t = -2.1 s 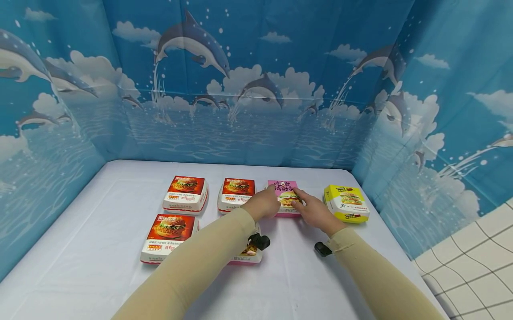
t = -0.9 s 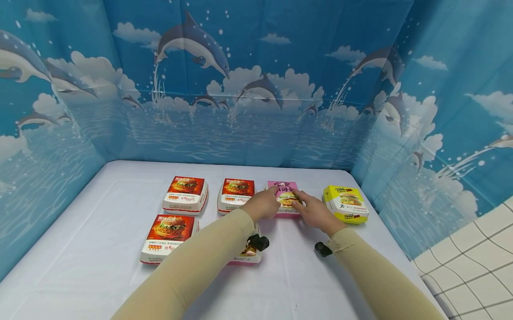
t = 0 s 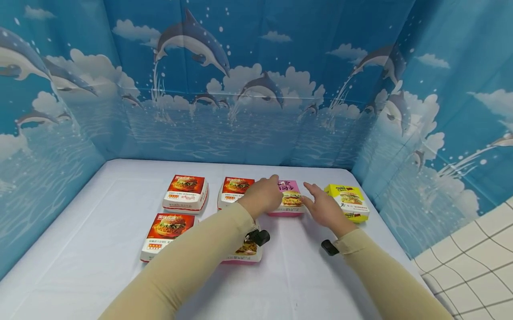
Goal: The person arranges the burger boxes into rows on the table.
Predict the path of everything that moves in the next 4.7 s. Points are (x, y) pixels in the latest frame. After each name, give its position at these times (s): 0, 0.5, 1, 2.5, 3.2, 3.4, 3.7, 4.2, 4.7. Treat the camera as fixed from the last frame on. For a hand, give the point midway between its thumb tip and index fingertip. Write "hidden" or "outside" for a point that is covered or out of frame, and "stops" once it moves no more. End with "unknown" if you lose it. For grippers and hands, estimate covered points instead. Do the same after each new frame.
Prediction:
left hand: (287, 186) (310, 188) (332, 197) (354, 207) stops
right hand: (310, 190) (339, 184) (356, 190) (360, 199) stops

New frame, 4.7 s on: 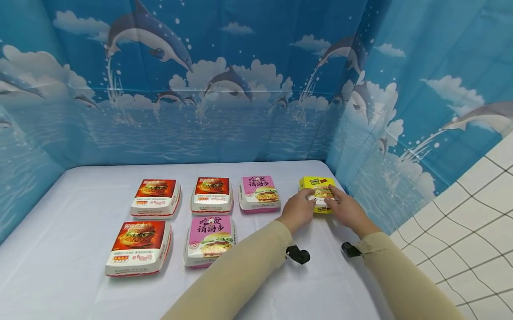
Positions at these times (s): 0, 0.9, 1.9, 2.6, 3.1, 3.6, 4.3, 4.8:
yellow burger box: (319, 194) (321, 196) (310, 208) (300, 215) (290, 220) (282, 225) (275, 229) (272, 229)
left hand: (324, 196) (326, 197) (314, 209) (302, 216) (290, 221) (283, 224) (280, 229) (275, 226)
right hand: (335, 191) (336, 193) (325, 206) (315, 214) (305, 218) (297, 223) (291, 227) (288, 227)

